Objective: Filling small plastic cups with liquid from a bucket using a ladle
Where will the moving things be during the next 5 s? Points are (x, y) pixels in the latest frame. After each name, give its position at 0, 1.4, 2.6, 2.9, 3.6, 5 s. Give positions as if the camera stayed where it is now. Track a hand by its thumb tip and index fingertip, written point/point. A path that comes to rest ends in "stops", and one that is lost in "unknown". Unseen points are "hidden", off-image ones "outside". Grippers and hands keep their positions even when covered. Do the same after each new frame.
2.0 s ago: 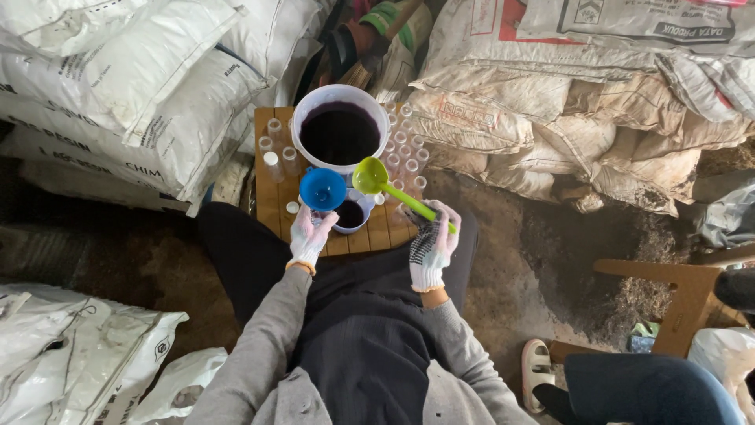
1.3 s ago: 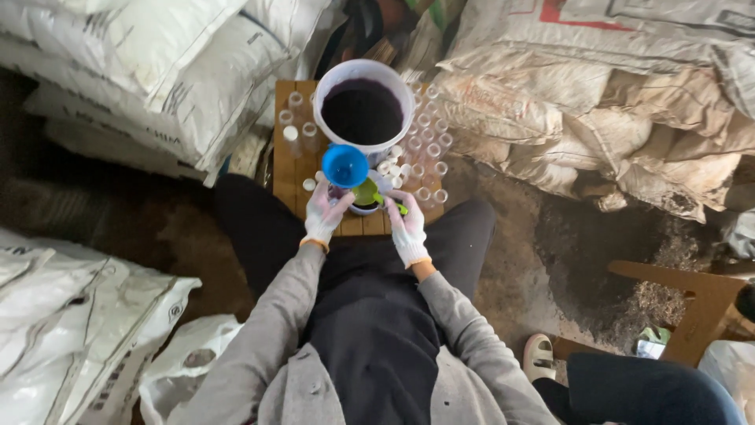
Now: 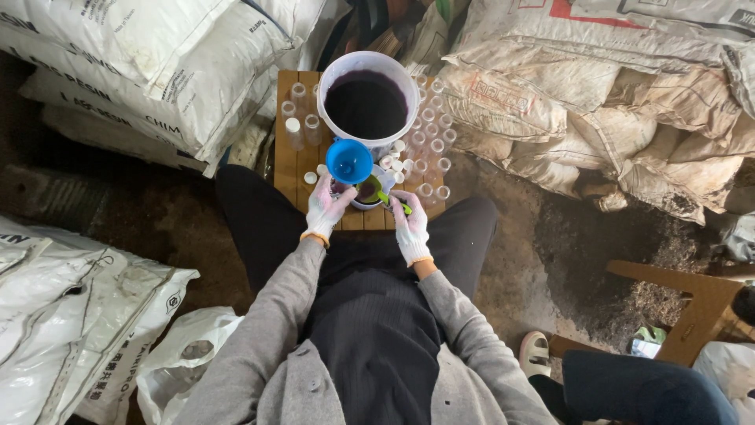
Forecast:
green plastic ladle: (381, 195) (402, 165) (385, 162) (384, 165) (421, 162) (383, 193)
left hand: (356, 187)/(343, 174) (360, 195)/(349, 179) (360, 197)/(351, 187) (362, 196)/(354, 187) (353, 197)/(344, 190) (359, 198)/(344, 186)
right hand: (394, 198)/(392, 193) (466, 169)/(459, 171) (415, 220)/(404, 203) (415, 215)/(402, 199) (487, 176)/(482, 181) (403, 195)/(397, 190)

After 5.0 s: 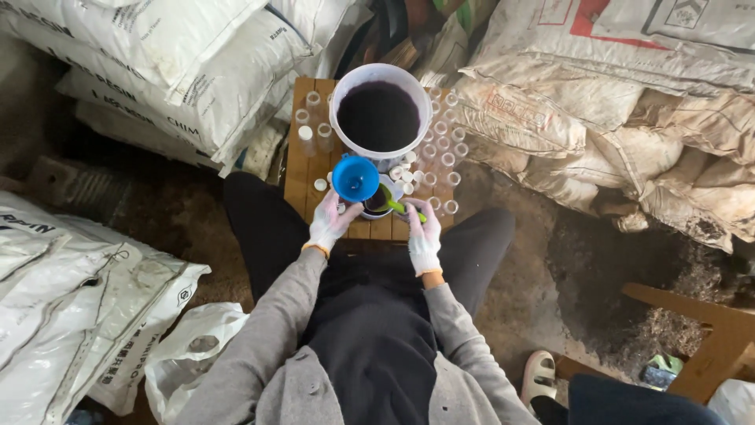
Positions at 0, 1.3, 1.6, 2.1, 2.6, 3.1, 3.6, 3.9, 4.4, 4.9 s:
green plastic ladle: (390, 203) (399, 200) (395, 203) (384, 206) (390, 205) (403, 193) (398, 193) (388, 206) stops
right hand: (410, 206)/(405, 200) (435, 203)/(432, 206) (404, 219)/(403, 213) (384, 226)/(383, 216) (430, 201)/(428, 201) (434, 208)/(430, 206) (415, 229)/(413, 222) (396, 231)/(392, 223) (387, 230)/(384, 221) (415, 211)/(412, 211)

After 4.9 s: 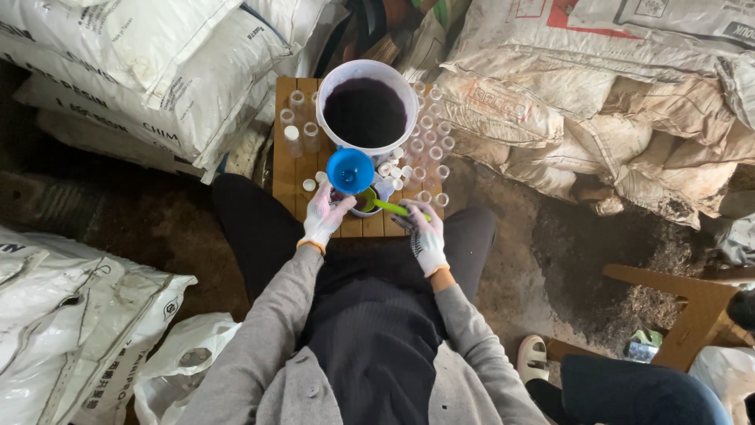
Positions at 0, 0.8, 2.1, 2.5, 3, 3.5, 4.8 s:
green plastic ladle: (380, 203) (414, 166) (373, 189) (374, 185) (377, 170) (387, 200) (384, 201)
left hand: (355, 197)/(343, 184) (355, 198)/(344, 191) (355, 198)/(345, 187) (360, 194)/(346, 187) (359, 181)/(350, 171) (358, 198)/(339, 183) (357, 198)/(343, 186)
right hand: (410, 205)/(407, 205) (484, 179)/(477, 181) (403, 240)/(395, 225) (402, 232)/(395, 219) (413, 229)/(402, 213) (405, 203)/(415, 194) (406, 192)/(408, 190)

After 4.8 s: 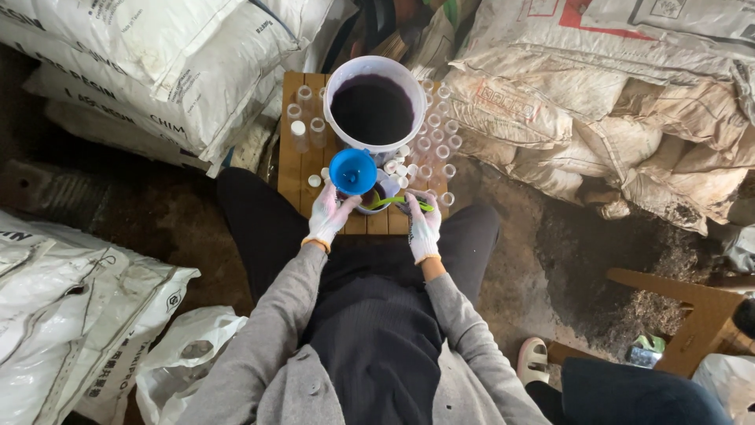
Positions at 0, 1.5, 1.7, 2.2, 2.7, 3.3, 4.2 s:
green plastic ladle: (387, 201) (402, 175) (389, 181) (388, 176) (410, 158) (387, 197) (381, 200)
right hand: (409, 193)/(411, 191) (431, 209)/(429, 198) (419, 225)/(415, 217) (405, 230)/(396, 221) (441, 209)/(437, 202) (412, 184)/(413, 181) (411, 188)/(413, 186)

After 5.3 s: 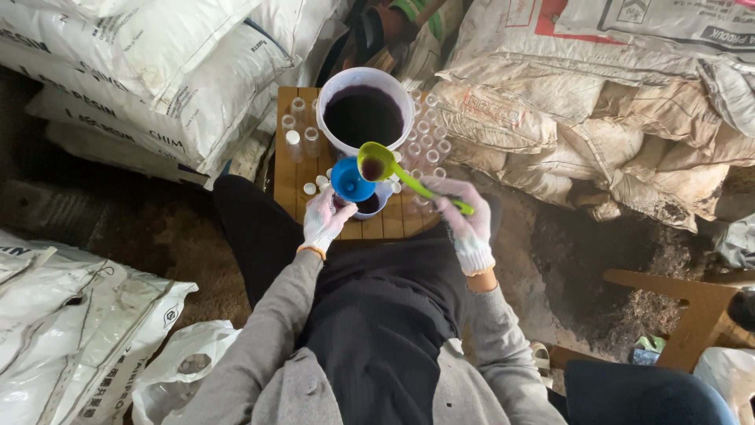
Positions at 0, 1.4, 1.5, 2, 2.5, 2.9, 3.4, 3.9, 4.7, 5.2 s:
green plastic ladle: (400, 174) (381, 193) (377, 198) (380, 206) (382, 204) (384, 204) (382, 199) (397, 193) (392, 169) (372, 175)
blue plastic funnel: (350, 181) (330, 170) (333, 169) (346, 178) (349, 179) (345, 178) (343, 177) (344, 179) (347, 183) (353, 190)
left hand: (359, 207)/(347, 200) (348, 198)/(333, 189) (353, 199)/(336, 190) (360, 202)/(344, 186) (359, 202)/(343, 182) (355, 202)/(341, 185) (354, 201)/(339, 184) (352, 201)/(339, 186) (356, 207)/(345, 188) (356, 207)/(347, 193)
right hand: (434, 197)/(431, 183) (396, 193)/(402, 186) (387, 200)/(397, 190) (387, 206)/(389, 200) (394, 204)/(396, 199) (403, 203)/(406, 196) (396, 211)/(398, 204) (426, 201)/(429, 196) (443, 187)/(439, 182) (410, 206)/(407, 197)

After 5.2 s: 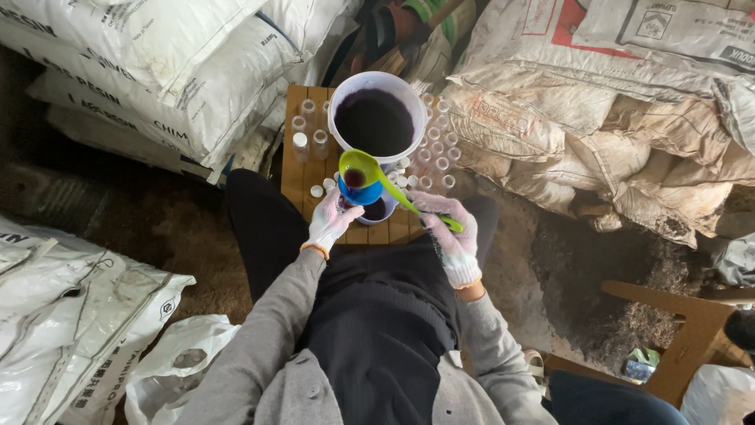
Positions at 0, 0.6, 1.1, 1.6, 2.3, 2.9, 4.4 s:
green plastic ladle: (385, 181) (380, 183) (432, 179) (387, 204) (386, 207) (416, 192) (388, 181)
blue plastic funnel: (360, 191) (357, 185) (357, 180) (354, 179) (352, 179) (354, 174) (365, 191)
left hand: (363, 209)/(354, 194) (362, 210)/(352, 191) (363, 205)/(352, 195) (363, 205)/(347, 186) (358, 205)/(345, 181) (360, 200)/(348, 195) (364, 210)/(354, 194)
right hand: (422, 214)/(419, 204) (395, 240)/(386, 230) (476, 196)/(477, 195) (402, 198)/(409, 191) (403, 200)/(408, 196) (475, 186)/(467, 191) (434, 195)/(424, 197)

